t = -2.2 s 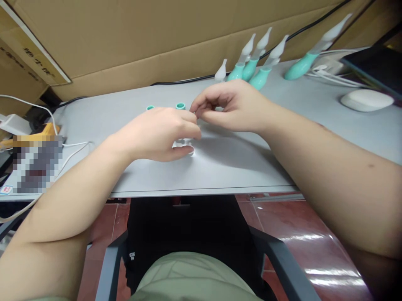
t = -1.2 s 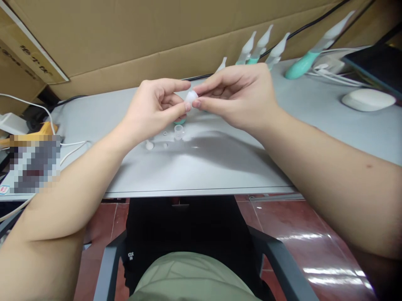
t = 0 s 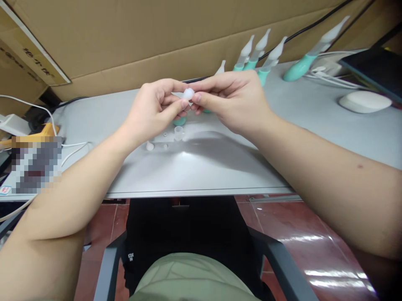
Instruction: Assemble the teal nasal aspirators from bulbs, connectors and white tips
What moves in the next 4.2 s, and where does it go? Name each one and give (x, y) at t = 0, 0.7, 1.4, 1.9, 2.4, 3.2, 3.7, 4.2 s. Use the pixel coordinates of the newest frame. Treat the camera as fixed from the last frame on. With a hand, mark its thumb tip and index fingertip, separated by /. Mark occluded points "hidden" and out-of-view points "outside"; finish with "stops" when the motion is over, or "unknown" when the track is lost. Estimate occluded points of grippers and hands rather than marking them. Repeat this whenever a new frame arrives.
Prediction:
white pointed tip: (187, 94) (187, 95) (186, 98) (185, 141) (180, 150) stops
white pointed tip: (221, 68) (221, 68) (221, 68) (221, 68) (221, 68) (224, 67) (246, 49) (245, 52)
teal bulb: (207, 111) (207, 111) (207, 111) (207, 111) (207, 111) (212, 100) (209, 88) (205, 92)
clear connector tube: (216, 86) (216, 86) (216, 86) (216, 86) (216, 86) (218, 81) (224, 70) (223, 75)
left hand: (200, 98)/(194, 94) (197, 97)/(193, 100) (192, 103)/(186, 106) (177, 137)/(183, 146) (170, 146)/(175, 151) (182, 104)/(189, 109) (214, 97)/(191, 106) (202, 97)/(215, 104)
right hand: (177, 100)/(188, 89) (173, 101)/(194, 99) (180, 102)/(197, 92) (195, 143)/(195, 141) (196, 149)/(194, 150) (196, 91)/(217, 89) (198, 85)/(222, 74) (201, 72)/(215, 79)

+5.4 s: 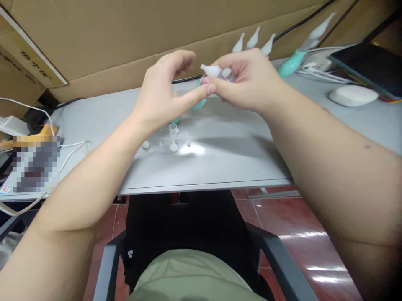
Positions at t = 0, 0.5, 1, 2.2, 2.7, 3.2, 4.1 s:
white pointed tip: (211, 70) (211, 83) (218, 59) (214, 81) (224, 78) (209, 143) (210, 143)
clear connector tube: (225, 75) (222, 84) (230, 71) (203, 90) (203, 93) (203, 95) (197, 80)
left hand: (205, 88)/(200, 63) (204, 88)/(195, 79) (210, 93)/(211, 90) (208, 98)/(203, 106) (198, 101)/(193, 105) (199, 101)/(201, 97) (246, 108)/(230, 73)
right hand: (194, 83)/(219, 86) (198, 91)/(214, 96) (190, 81)/(195, 78) (202, 92)/(209, 87) (217, 87)/(215, 82) (205, 152)/(203, 144) (194, 89)/(207, 84)

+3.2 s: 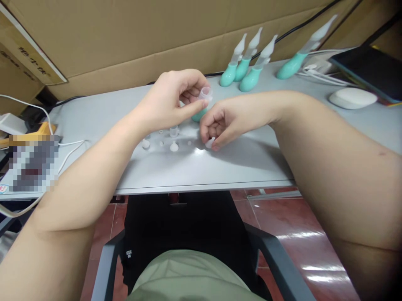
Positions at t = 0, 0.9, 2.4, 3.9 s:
clear connector tube: (205, 95) (199, 79) (202, 89) (206, 105)
small clear valve cap: hidden (206, 79) (208, 82) (218, 95)
left hand: (201, 101)/(202, 97) (248, 108)/(232, 74) (208, 91)/(202, 87) (212, 104)/(205, 102)
right hand: (205, 152)/(203, 144) (196, 88)/(209, 84) (198, 87)/(212, 84) (207, 98)/(220, 96)

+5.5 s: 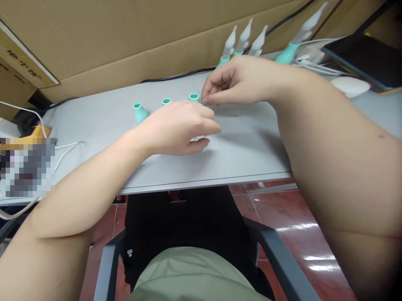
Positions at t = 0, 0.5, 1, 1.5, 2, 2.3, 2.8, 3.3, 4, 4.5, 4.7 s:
white pointed tip: hidden (208, 80) (195, 81) (195, 81) (194, 80) (194, 76) (192, 76) (193, 79) (204, 128) (200, 139) (201, 136)
right hand: (208, 103)/(206, 105) (197, 75)/(205, 79) (187, 89)/(198, 76) (183, 93)/(203, 79) (184, 91)/(203, 76) (186, 79)/(193, 75) (177, 83)/(197, 77) (190, 85)/(206, 73) (220, 114)/(217, 126) (217, 137)/(211, 136) (214, 136)/(209, 137)

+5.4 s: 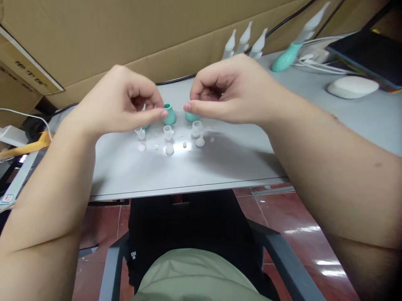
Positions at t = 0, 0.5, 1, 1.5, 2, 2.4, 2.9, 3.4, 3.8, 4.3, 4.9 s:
white pointed tip: (142, 147) (141, 147) (142, 133) (146, 110) (147, 106) (147, 106) (147, 106) (148, 110) (148, 113) (149, 114) (146, 112)
left hand: (167, 116)/(158, 120) (136, 148)/(140, 150) (146, 139)/(140, 137) (152, 117)/(136, 116) (151, 109)/(133, 109) (151, 113)/(144, 104) (149, 112)/(145, 103) (149, 118)/(145, 108) (150, 124)/(144, 112) (151, 122)/(145, 114) (150, 119)/(144, 110)
right hand: (184, 106)/(198, 110) (159, 141)/(163, 147) (166, 139)/(168, 150) (157, 101)/(153, 106) (154, 102)/(151, 106) (143, 103)/(155, 107) (140, 103)/(154, 106) (136, 110)/(155, 104) (143, 118)/(156, 112) (138, 118)/(155, 111) (137, 112)/(156, 111)

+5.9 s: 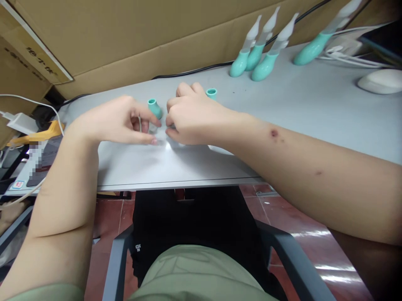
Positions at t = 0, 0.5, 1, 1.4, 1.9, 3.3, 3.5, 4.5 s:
clear connector tube: (153, 128) (154, 126) (157, 124) (161, 108) (164, 103) (167, 106) (168, 107) (168, 98)
left hand: (158, 144)/(158, 133) (146, 128)/(147, 129) (153, 127)/(148, 128) (164, 111)/(153, 111) (172, 102)/(158, 107) (169, 105)/(160, 111) (166, 106)/(161, 115) (179, 102)/(167, 101)
right hand: (167, 130)/(176, 130) (169, 117)/(172, 129) (169, 125)/(174, 130) (169, 100)/(166, 108) (168, 96)/(163, 102) (166, 100)/(169, 109) (163, 106)/(170, 113) (167, 105)/(173, 105)

